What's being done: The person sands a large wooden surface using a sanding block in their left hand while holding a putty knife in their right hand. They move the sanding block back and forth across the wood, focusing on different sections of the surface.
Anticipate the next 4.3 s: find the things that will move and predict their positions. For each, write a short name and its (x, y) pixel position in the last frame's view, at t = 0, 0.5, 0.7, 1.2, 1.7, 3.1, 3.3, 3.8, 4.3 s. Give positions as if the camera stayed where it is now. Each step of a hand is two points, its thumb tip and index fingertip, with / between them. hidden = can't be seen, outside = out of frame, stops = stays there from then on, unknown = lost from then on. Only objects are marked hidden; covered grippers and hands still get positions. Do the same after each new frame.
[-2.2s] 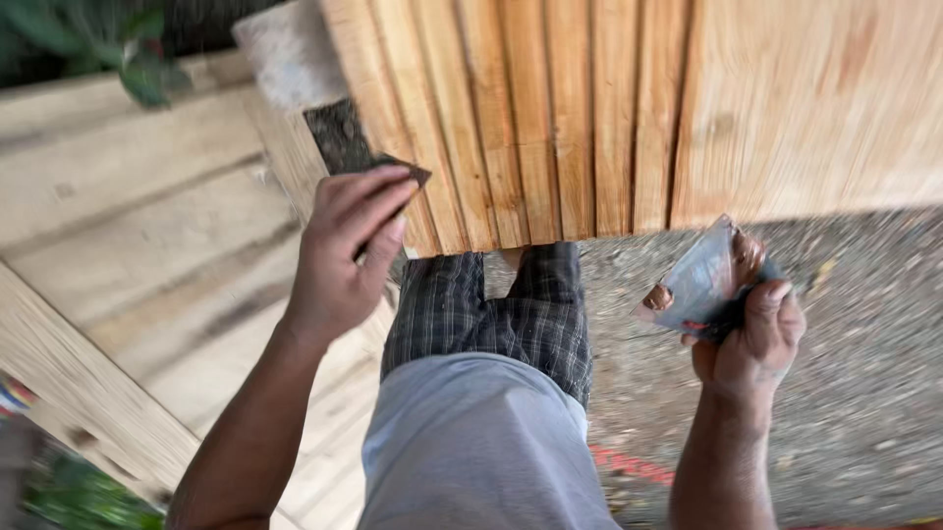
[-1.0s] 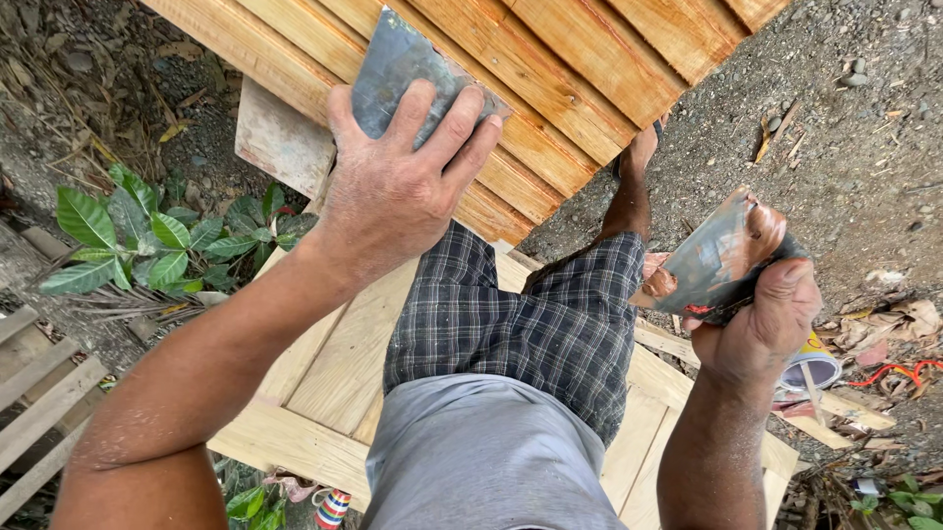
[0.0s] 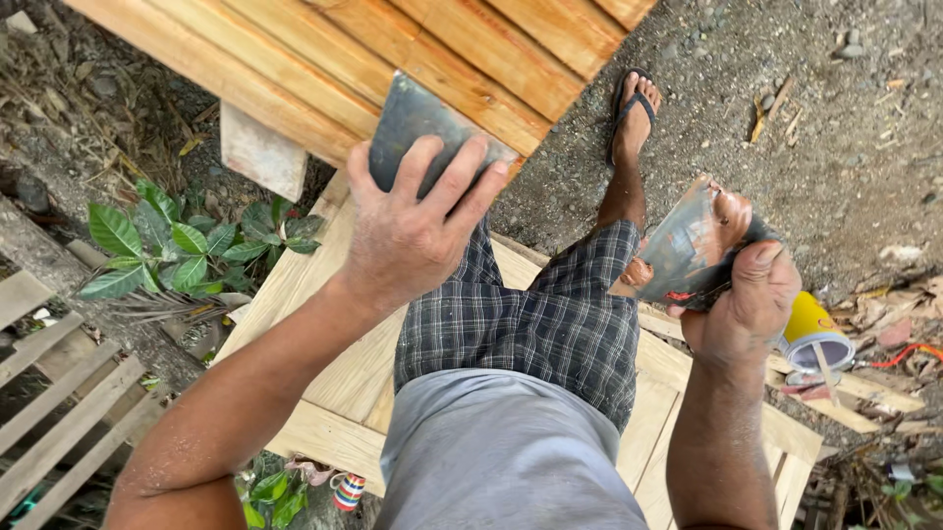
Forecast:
small gray metal scraper: (427, 141) (452, 130) (430, 117) (414, 108) (485, 202) outside outside outside outside
wide putty knife with brown filler: (698, 247) (716, 252) (715, 245) (792, 209) outside outside outside outside outside
left hand: (476, 194)/(504, 165) (499, 185)/(517, 157) (497, 180)/(507, 150) (472, 180)/(492, 136) (621, 301)/(616, 230) outside outside outside outside
right hand: (775, 249)/(719, 221) (797, 241)/(738, 217) (799, 236)/(735, 214) (905, 184)/(824, 167) outside unknown

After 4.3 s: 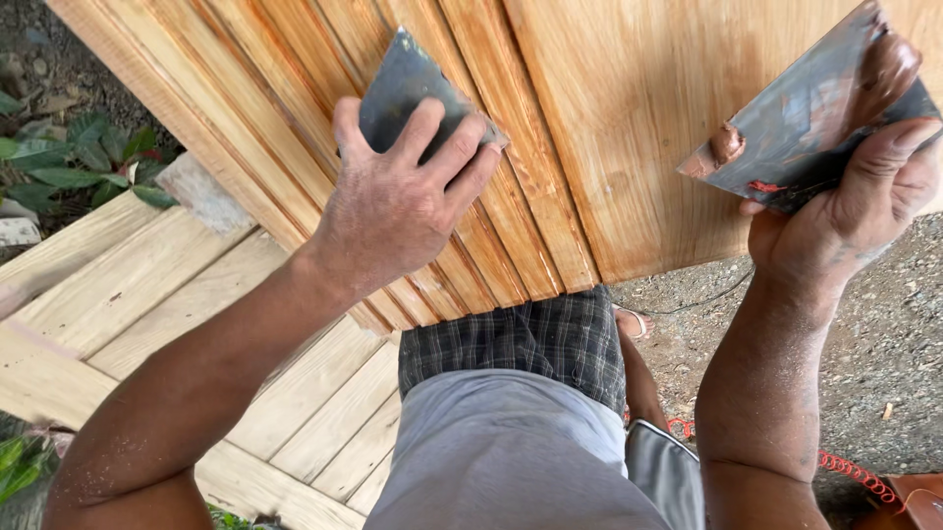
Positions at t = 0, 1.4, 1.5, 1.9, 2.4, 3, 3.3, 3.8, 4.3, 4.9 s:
small gray metal scraper: (418, 103) outside outside (430, 100) (440, 163) (422, 185) (459, 148) (470, 177) (452, 225) outside
wide putty knife with brown filler: (813, 118) (823, 130) (820, 127) (825, 124) (827, 129) (750, 135) (764, 159) (777, 170) (681, 174) (575, 209)
left hand: (468, 167)/(492, 138) (410, 57)/(436, 31) (409, 50)/(437, 13) (493, 152)/(498, 89) (478, 239)/(501, 204) (467, 257)/(494, 221) (482, 236)/(510, 198) (545, 271)/(532, 253) (534, 319)/(570, 270) (318, 75)/(346, 41)
right hand: (907, 155)/(854, 121) (903, 166)/(855, 131) (905, 155)/(853, 128) (919, 153)/(856, 132) (930, 145)/(854, 95) (870, 116)/(779, 86) (885, 154)/(796, 131) (908, 166)/(819, 112) (793, 134)/(697, 93) (656, 234)/(631, 160)

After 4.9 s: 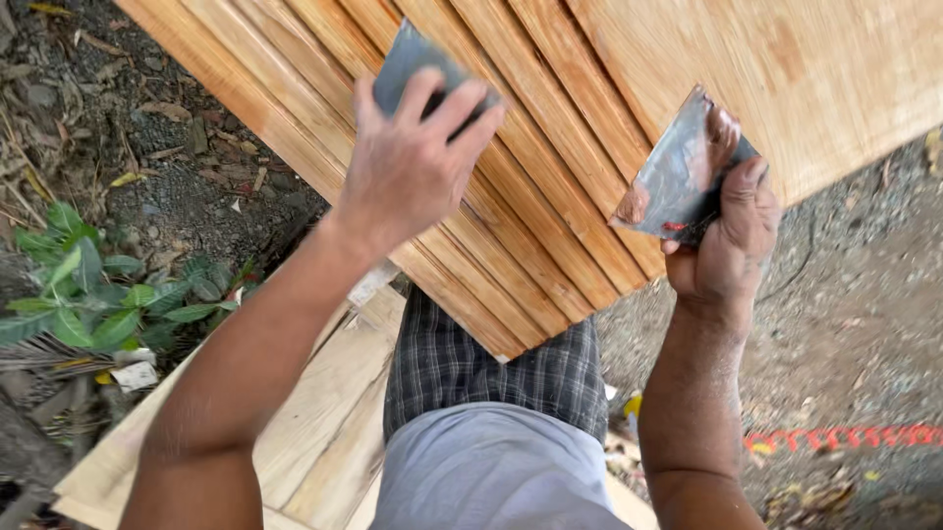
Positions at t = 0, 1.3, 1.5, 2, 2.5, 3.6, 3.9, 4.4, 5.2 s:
small gray metal scraper: (424, 82) (583, 118) (576, 46) (572, 44) hidden outside outside outside outside
wide putty knife with brown filler: (688, 169) (686, 157) (721, 208) (607, 321) (603, 346) (565, 304) (561, 285) (550, 269) (513, 149)
left hand: (472, 137)/(492, 107) (560, 201)/(603, 181) (536, 132)/(582, 126) (527, 117)/(569, 111) outside outside outside (322, 44)/(348, 16) outside
right hand: (768, 158)/(721, 119) (743, 164)/(702, 133) (782, 230)/(751, 196) (639, 353)/(618, 321) (630, 375)/(621, 335) (594, 335)/(590, 299) (586, 314)/(575, 283) (579, 288)/(568, 259) (556, 178)/(536, 146)

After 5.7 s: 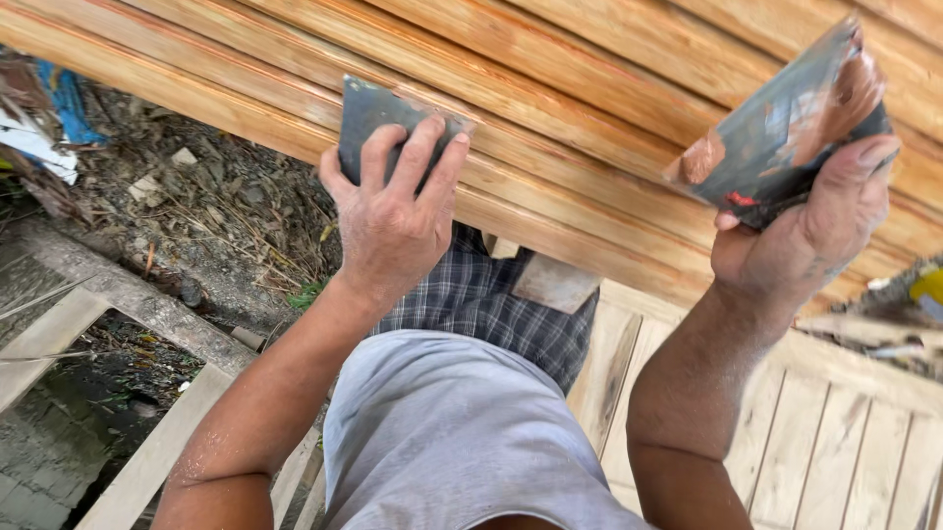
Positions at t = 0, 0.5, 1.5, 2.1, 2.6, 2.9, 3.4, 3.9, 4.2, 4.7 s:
small gray metal scraper: (395, 132) (530, 163) (509, 114) (522, 186) (526, 140) (500, 131) (447, 124) outside outside outside
wide putty knife with brown filler: (785, 130) (839, 168) (826, 202) (782, 192) (819, 217) (812, 219) (802, 211) (611, 157) (550, 108) (557, 92)
left hand: (449, 177)/(459, 143) (571, 213)/(592, 175) (534, 192)/(558, 161) (558, 259)/(595, 216) (551, 206)/(581, 165) (535, 195)/(555, 159) (499, 188)/(527, 145) outside outside outside
right hand: (887, 162)/(805, 135) (932, 211)/(849, 183) (908, 249)/(861, 182) (867, 216)/(813, 162) (884, 259)/(838, 217) (889, 255)/(841, 203) (886, 240)/(851, 173) (674, 188)/(646, 135) (607, 118)/(587, 72) (609, 92)/(596, 51)

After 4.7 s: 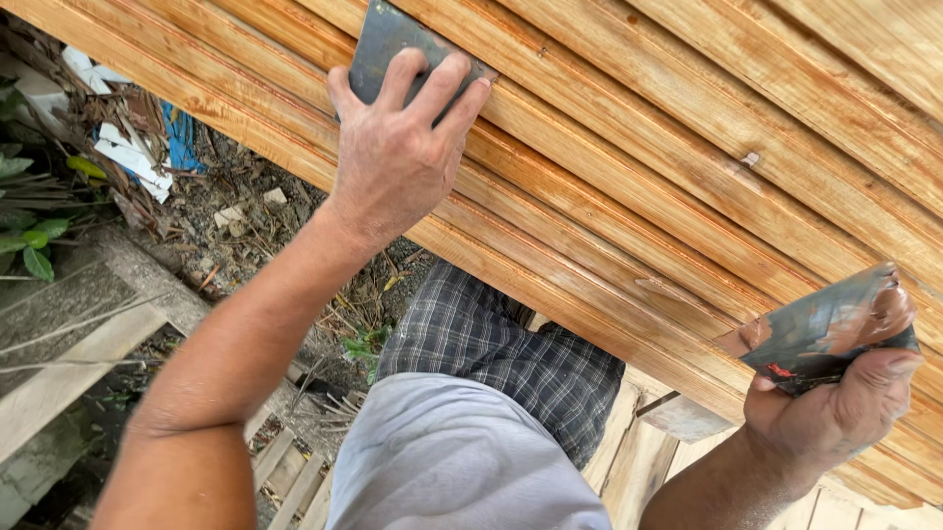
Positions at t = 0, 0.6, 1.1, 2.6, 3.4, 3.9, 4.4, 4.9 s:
small gray metal scraper: (413, 62) hidden hidden (466, 26) hidden hidden (748, 202) (806, 181)
wide putty knife with brown filler: (825, 331) (876, 350) (844, 345) (863, 344) (903, 377) (904, 408) outside outside
left hand: (465, 114)/(478, 80) (442, 58)/(477, 60) (470, 79)/(467, 86) (522, 83)/(535, 59) (572, 28)/(551, 44) (547, 84)/(542, 72) (770, 253)/(815, 226) (840, 226)/(877, 195)
right hand: (905, 367)/(864, 307) outside/(925, 326) (916, 381)/(887, 326) (934, 379)/(903, 336) outside outside outside outside

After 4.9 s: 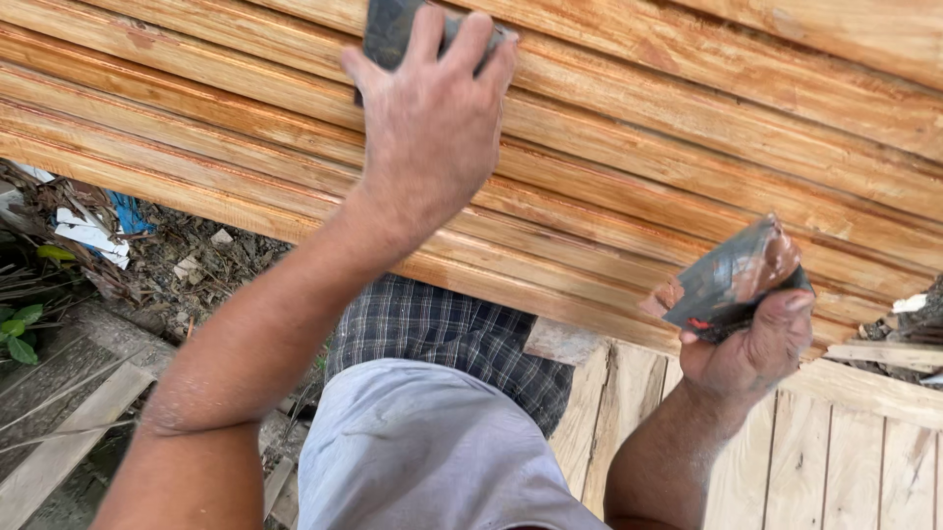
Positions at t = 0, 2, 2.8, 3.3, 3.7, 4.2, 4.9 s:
small gray metal scraper: (427, 40) hidden (411, 208) (410, 228) (410, 244) (408, 190) (374, 184)
wide putty knife with brown filler: (732, 283) (750, 237) (690, 308) (687, 305) (672, 307) (690, 313) (698, 319)
left hand: (493, 79)/(505, 36) (473, 237)/(481, 189) (458, 243)/(462, 219) (426, 225)/(431, 222) (458, 252)/(454, 222) (451, 207)/(467, 174) (427, 199)/(435, 170)
right hand: (811, 299)/(760, 255) (826, 281)/(774, 219) (758, 326)/(709, 280) (765, 325)/(706, 299) (740, 325)/(687, 305) (761, 327)/(706, 306) (773, 328)/(722, 286)

